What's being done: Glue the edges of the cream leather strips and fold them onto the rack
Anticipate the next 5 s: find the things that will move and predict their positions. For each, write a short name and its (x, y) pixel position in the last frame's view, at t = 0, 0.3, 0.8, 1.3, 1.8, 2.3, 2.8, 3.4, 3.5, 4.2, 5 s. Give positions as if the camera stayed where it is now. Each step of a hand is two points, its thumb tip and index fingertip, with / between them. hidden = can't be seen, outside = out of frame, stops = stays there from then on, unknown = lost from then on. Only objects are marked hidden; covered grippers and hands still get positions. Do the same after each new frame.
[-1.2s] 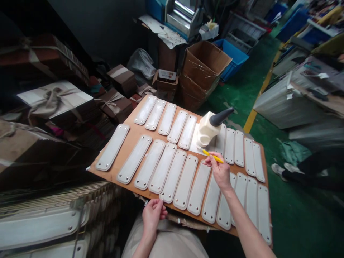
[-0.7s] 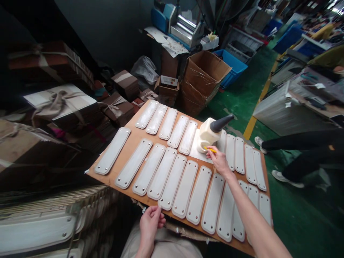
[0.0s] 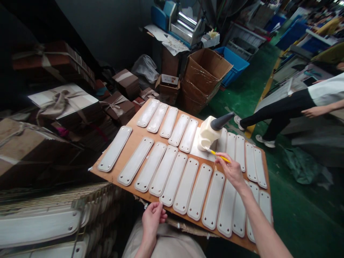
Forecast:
yellow glue brush: (218, 156) (220, 152) (222, 154) (220, 172) (200, 177) (216, 179) (204, 176) (205, 173) (202, 179) (199, 180) (194, 222)
left hand: (165, 201)/(162, 206) (165, 201)/(162, 206) (164, 203)/(161, 206) (178, 210)/(175, 215) stops
right hand: (219, 158)/(216, 155) (225, 150)/(222, 150) (225, 154)/(223, 155) (227, 175)/(222, 171) (207, 183)/(202, 177) (217, 181)/(215, 177) (204, 179)/(200, 175) (204, 177)/(200, 174) (202, 184)/(198, 181) (198, 184)/(194, 181) (195, 222)/(190, 222)

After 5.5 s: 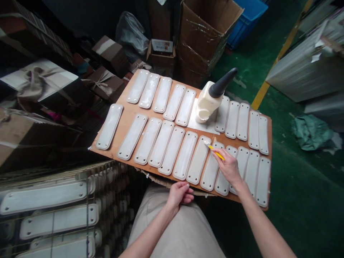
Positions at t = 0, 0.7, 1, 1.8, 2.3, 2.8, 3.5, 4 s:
yellow glue brush: (215, 151) (214, 153) (205, 179) (232, 162) (228, 167) (229, 189) (225, 189) (255, 164)
cream leather strip: (212, 167) (212, 167) (212, 167) (212, 167) (219, 169) (220, 168) (216, 168) (215, 167)
left hand: (191, 183)/(189, 185) (191, 182)/(189, 184) (190, 182)/(189, 184) (194, 187)/(194, 188) (204, 187)/(204, 190) (207, 186)/(205, 190) (205, 187)/(204, 190) (201, 188)/(200, 190)
right hand: (214, 155)/(211, 152) (213, 158)/(209, 155) (204, 181)/(200, 179) (230, 166)/(228, 161) (228, 171)/(223, 167) (230, 191)/(224, 189) (226, 192)/(221, 190) (254, 166)/(248, 161)

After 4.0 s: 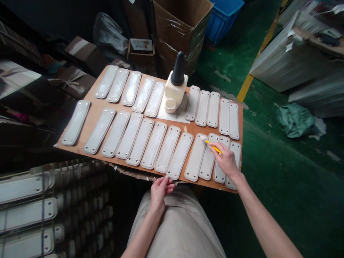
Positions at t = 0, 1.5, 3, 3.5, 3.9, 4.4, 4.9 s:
yellow glue brush: (213, 147) (213, 146) (231, 146) (229, 144) (225, 166) (225, 154) (224, 162)
left hand: (168, 177)/(167, 179) (187, 180)/(186, 183) (190, 179)/(188, 182) (207, 178)/(205, 180) stops
right hand: (211, 149)/(208, 146) (212, 150)/(209, 148) (230, 148)/(225, 144) (230, 148)/(224, 145) (225, 169)/(220, 168) (226, 153)/(222, 154) (224, 166)/(219, 165)

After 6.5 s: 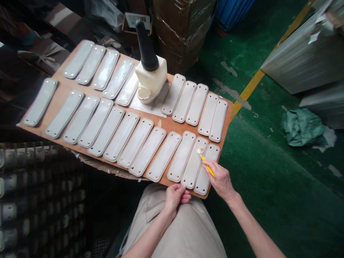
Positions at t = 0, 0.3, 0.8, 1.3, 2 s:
yellow glue brush: (206, 163) (201, 188) (206, 162) (206, 164) (214, 157)
right hand: (205, 169)/(201, 165) (201, 191)/(196, 189) (207, 161)/(204, 161) (206, 169)/(201, 166) (213, 162)/(209, 159)

